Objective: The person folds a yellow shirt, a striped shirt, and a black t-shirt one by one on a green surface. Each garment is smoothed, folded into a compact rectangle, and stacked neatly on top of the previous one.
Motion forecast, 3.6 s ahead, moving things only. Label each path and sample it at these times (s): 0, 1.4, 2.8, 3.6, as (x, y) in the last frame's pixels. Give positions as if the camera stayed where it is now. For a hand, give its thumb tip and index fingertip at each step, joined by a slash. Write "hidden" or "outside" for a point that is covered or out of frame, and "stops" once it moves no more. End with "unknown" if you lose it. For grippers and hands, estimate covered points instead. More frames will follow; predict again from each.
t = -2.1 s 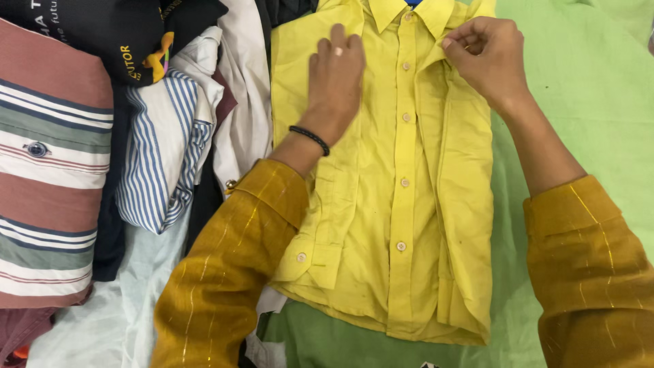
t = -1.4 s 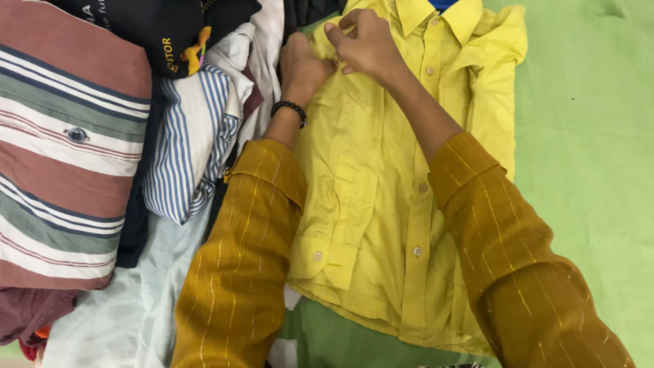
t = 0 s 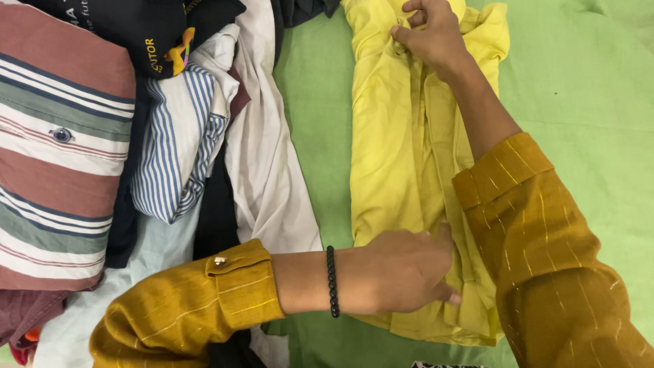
yellow button-up shirt: (414, 169) (426, 169) (434, 192) (429, 206)
left hand: (448, 296)/(430, 244) (402, 38)/(376, 18) (396, 111)/(413, 97) (358, 234)/(421, 193)
right hand: (395, 31)/(409, 10) (476, 7)/outside (502, 139)/(506, 113) (471, 243)/(439, 191)

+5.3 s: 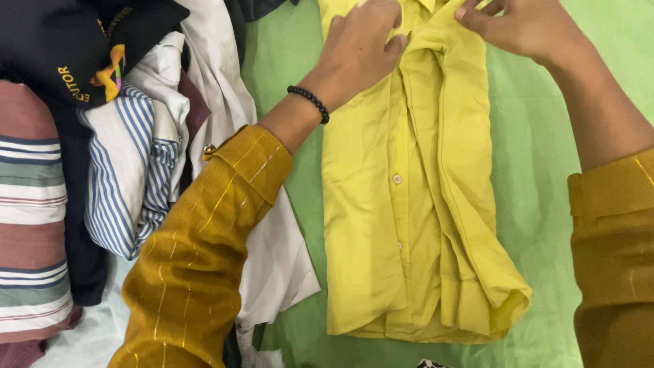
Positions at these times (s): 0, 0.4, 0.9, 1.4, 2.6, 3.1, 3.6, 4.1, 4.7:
yellow button-up shirt: (409, 169) (413, 193) (400, 172) (398, 136) (401, 91) (405, 130) (406, 168) (405, 168) (406, 161)
left hand: (403, 38)/(390, 32) (412, 173)/(402, 164) (339, 278)/(391, 256) (369, 204)/(369, 196) (368, 188)/(386, 124) (375, 237)/(389, 194) (384, 209)/(386, 149) (362, 193)/(339, 154) (340, 94)/(298, 83)
right hand: (455, 7)/(465, 2) (433, 241)/(483, 232) (472, 357)/(405, 271) (493, 233)/(440, 207) (431, 200)/(402, 130) (477, 235)/(408, 199) (454, 212)/(446, 158) (457, 198)/(462, 167) (492, 90)/(491, 80)

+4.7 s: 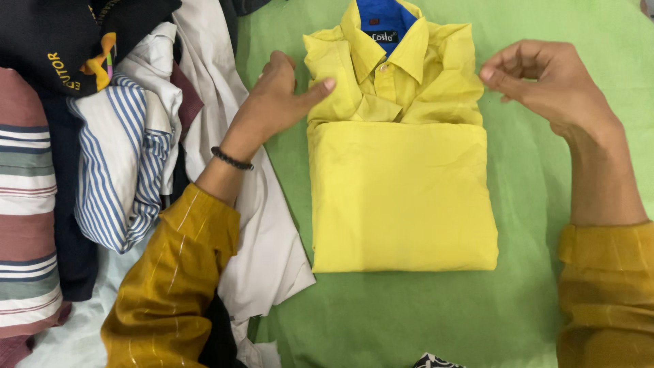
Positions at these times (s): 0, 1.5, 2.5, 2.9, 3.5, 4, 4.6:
yellow button-up shirt: (401, 153) (404, 185) (417, 156) (391, 152) (387, 156) (378, 155) (386, 156)
left hand: (334, 85)/(292, 74) (337, 291)/(401, 220) (351, 62)/(365, 59) (332, 79)/(313, 94) (303, 121)/(298, 93) (330, 98)/(331, 98) (342, 88)/(335, 91)
right hand: (486, 82)/(484, 72) (455, 297)/(419, 224) (502, 90)/(477, 80) (442, 100)/(437, 99) (366, 83)/(376, 54) (344, 91)/(341, 82) (423, 101)/(435, 107)

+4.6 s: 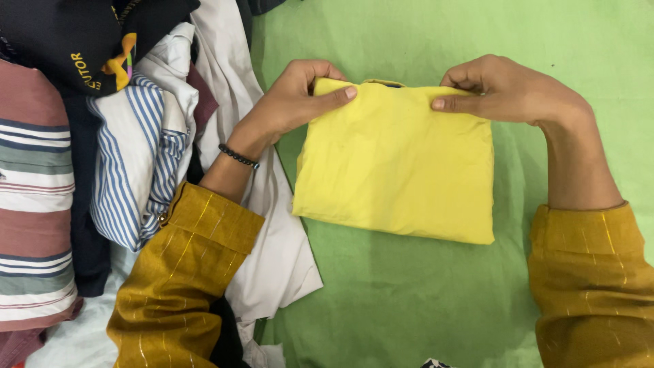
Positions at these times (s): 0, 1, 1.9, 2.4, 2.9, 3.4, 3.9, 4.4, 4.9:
yellow button-up shirt: (396, 162) (399, 154) (400, 166) (432, 74) (439, 44) (441, 33) (443, 14) (445, 19) (439, 15)
left hand: (355, 93)/(347, 95) (338, 94)/(321, 103) (378, 140)/(401, 109) (342, 2)/outside (392, 17)/(385, 45) (407, 33)/(364, 19) (430, 55)/(445, 39) (416, 72)/(441, 51) (434, 56)/(415, 21)
right hand: (436, 107)/(448, 112) (456, 125)/(463, 121) (432, 159)/(397, 88) (483, 36)/(488, 6) (476, 16)/(473, 7) (495, 4)/(497, 5) (479, 26)/(480, 16) (486, 44)/(516, 20) (445, 27)/outside

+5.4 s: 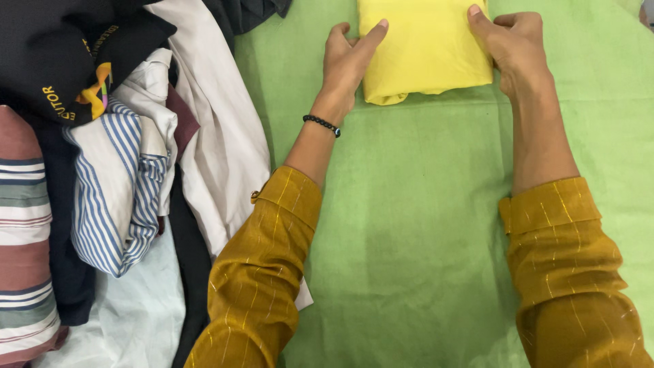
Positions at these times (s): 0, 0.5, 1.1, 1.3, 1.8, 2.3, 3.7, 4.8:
yellow button-up shirt: (426, 43) (441, 39) (397, 37) (394, 36) (402, 32) (385, 34) (321, 108) (321, 108)
maroon, green and white striped shirt: (25, 233) (25, 233) (25, 233) (25, 233) (25, 233) (25, 233) (25, 233) outside
left hand: (384, 26)/(348, 26) (419, 31)/(396, 2) (378, 30)/(366, 1) (374, 34)/(364, 8) (373, 29)/(350, 9) (389, 90)/(382, 24) (346, 135)/(341, 96) (341, 143)/(338, 108)
right hand: (472, 8)/(479, 31) (467, 15)/outside (433, 13)/outside (430, 16)/(429, 3) (439, 9)/(437, 3) (397, 88)/(418, 1) (370, 91)/(368, 74) outside/(21, 159)

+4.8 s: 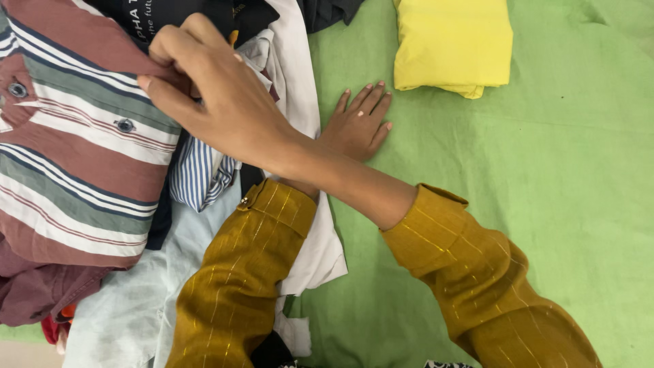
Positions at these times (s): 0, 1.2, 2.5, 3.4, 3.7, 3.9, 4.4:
maroon, green and white striped shirt: (82, 138) (409, 194) (439, 189) (436, 194) (421, 175) (412, 170) (410, 181)
left hand: (387, 126)/(387, 94) (374, 154)/(383, 131) (366, 193)/(421, 143) (401, 170)/(427, 142) (330, 73)/(328, 51) (302, 62)/(293, 22) (443, 153)/(442, 152)
right hand: (141, 82)/(161, 71) (406, 144)/(413, 98) (486, 194)/(466, 188) (466, 192)/(454, 177) (490, 207)/(482, 199) (485, 187)/(481, 185) (451, 131)/(450, 121)

